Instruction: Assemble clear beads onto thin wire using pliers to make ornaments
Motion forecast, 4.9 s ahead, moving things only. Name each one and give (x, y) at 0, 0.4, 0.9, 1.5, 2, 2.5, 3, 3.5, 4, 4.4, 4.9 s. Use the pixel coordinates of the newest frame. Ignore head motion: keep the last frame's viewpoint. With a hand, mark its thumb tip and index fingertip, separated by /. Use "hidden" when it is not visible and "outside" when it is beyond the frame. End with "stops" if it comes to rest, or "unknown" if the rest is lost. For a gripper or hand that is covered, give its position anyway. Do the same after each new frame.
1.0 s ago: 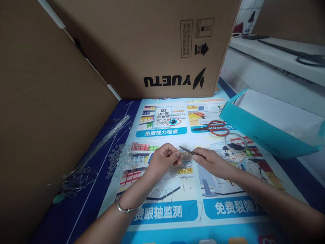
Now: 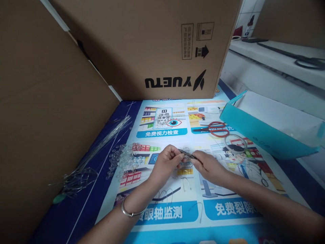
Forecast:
needle-nose pliers with yellow handles: (192, 157) (192, 156) (193, 156) (196, 153) (199, 153) (197, 154) stops
clear bead and wire ornament: (185, 162) (185, 161) (185, 160) (171, 160) (172, 159) (173, 160) (175, 161) (175, 160) (177, 160) (180, 158) (180, 159)
left hand: (183, 154)/(181, 156) (182, 153)/(179, 156) (182, 153)/(179, 156) (162, 153)/(163, 154) (166, 166)/(171, 157) (168, 167)/(172, 162) (169, 167)/(171, 163) (171, 168)/(172, 165) (172, 168)/(174, 166) (174, 158)/(179, 153) (175, 157)/(179, 155)
right hand: (192, 160)/(195, 163) (193, 159)/(197, 164) (194, 158)/(198, 163) (197, 157)/(197, 157) (199, 156)/(199, 156) stops

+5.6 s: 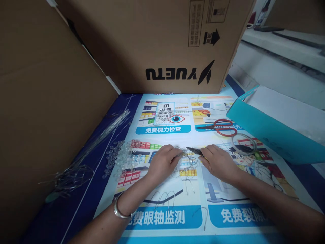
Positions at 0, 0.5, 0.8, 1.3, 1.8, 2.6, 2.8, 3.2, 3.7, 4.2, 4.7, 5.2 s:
needle-nose pliers with yellow handles: (200, 152) (199, 153) (199, 153) (193, 150) (197, 150) (204, 143) (205, 143) (208, 140) (199, 150) (192, 149) stops
clear bead and wire ornament: (184, 159) (184, 158) (182, 158) (180, 156) (181, 156) (190, 156) (190, 154) (189, 151) (179, 150) (182, 155) stops
left hand: (178, 156)/(183, 152) (179, 156)/(180, 154) (178, 155)/(172, 158) (176, 155)/(174, 156) (177, 156)/(178, 155) (184, 160)/(185, 163) (183, 160)/(186, 162) (192, 148)/(193, 150) (175, 145)/(178, 146) (176, 156)/(178, 152) (176, 155)/(178, 154) (177, 157)/(178, 155)
right hand: (201, 157)/(203, 154) (201, 158)/(203, 155) (200, 157)/(201, 154) (194, 155)/(197, 152) (200, 153)/(201, 151) (205, 147)/(205, 145) (205, 146)/(205, 145) (208, 143)/(207, 142) (200, 153)/(201, 151) (194, 153)/(196, 152) stops

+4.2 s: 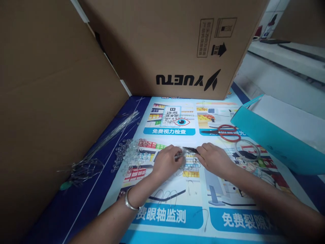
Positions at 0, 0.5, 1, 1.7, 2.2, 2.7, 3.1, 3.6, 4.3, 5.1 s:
needle-nose pliers with yellow handles: (196, 151) (194, 153) (196, 154) (196, 157) (196, 156) (196, 156) (196, 156) (193, 157) stops
clear bead and wire ornament: (185, 157) (185, 159) (186, 159) (186, 160) (187, 160) (186, 160) (185, 160) (183, 162) (181, 163) (178, 163)
left hand: (180, 157)/(182, 153) (180, 156)/(182, 155) (181, 158)/(182, 157) (181, 157)/(181, 157) (180, 157)/(181, 157) (179, 158)/(182, 158) (180, 158)/(181, 158) (179, 158)/(178, 158) (178, 159)/(180, 156) (176, 161)/(177, 158)
right hand: (198, 155)/(200, 154) (196, 157)/(199, 156) (197, 157)/(199, 156) (197, 160)/(199, 159) (196, 160)/(199, 159) (197, 160)/(199, 159) (197, 160)/(199, 159) (194, 161)/(197, 160) stops

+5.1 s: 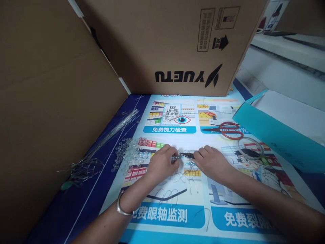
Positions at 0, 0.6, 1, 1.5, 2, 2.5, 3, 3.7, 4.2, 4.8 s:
needle-nose pliers with yellow handles: (192, 156) (192, 156) (192, 156) (192, 157) (191, 157) (192, 155) (192, 155) (201, 153) (198, 153) (196, 157)
left hand: (177, 159)/(177, 156) (176, 160)/(178, 156) (175, 159)/(177, 156) (175, 159)/(178, 156) (175, 158)/(178, 156) (175, 158)/(178, 157) (179, 152)/(183, 148) (182, 152)/(185, 154) stops
right hand: (195, 159)/(198, 159) (194, 160)/(197, 159) (195, 160)/(197, 159) (198, 159)/(198, 157) (198, 159)/(197, 157) (195, 159)/(197, 158) (195, 158)/(198, 157) (203, 158)/(204, 154) (199, 157)/(201, 154) (198, 160)/(200, 158)

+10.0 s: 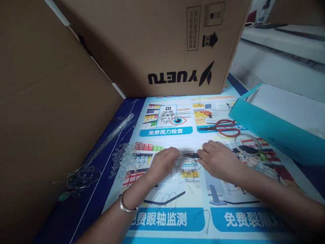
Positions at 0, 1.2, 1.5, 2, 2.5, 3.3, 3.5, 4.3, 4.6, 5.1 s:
needle-nose pliers with yellow handles: (197, 156) (204, 160) (204, 161) (203, 161) stops
clear bead and wire ornament: (182, 161) (184, 162) (186, 162) (188, 163) (189, 163) (186, 163) stops
left hand: (174, 157)/(181, 157) (179, 157)/(181, 157) (181, 156)/(184, 155) (186, 157)/(188, 156) (185, 156)/(186, 157) (184, 158)/(183, 159) (183, 157)/(183, 159) (176, 156)/(181, 158) (177, 155)/(181, 155) (179, 155)/(181, 156)
right hand: (200, 159)/(203, 158) (207, 164)/(210, 163) (207, 164)/(210, 163) (207, 165)/(210, 163) (206, 165)/(209, 163) (204, 161)/(208, 162) (203, 161)/(208, 163) (203, 162)/(208, 164) (203, 163)/(208, 164) (203, 162)/(208, 161)

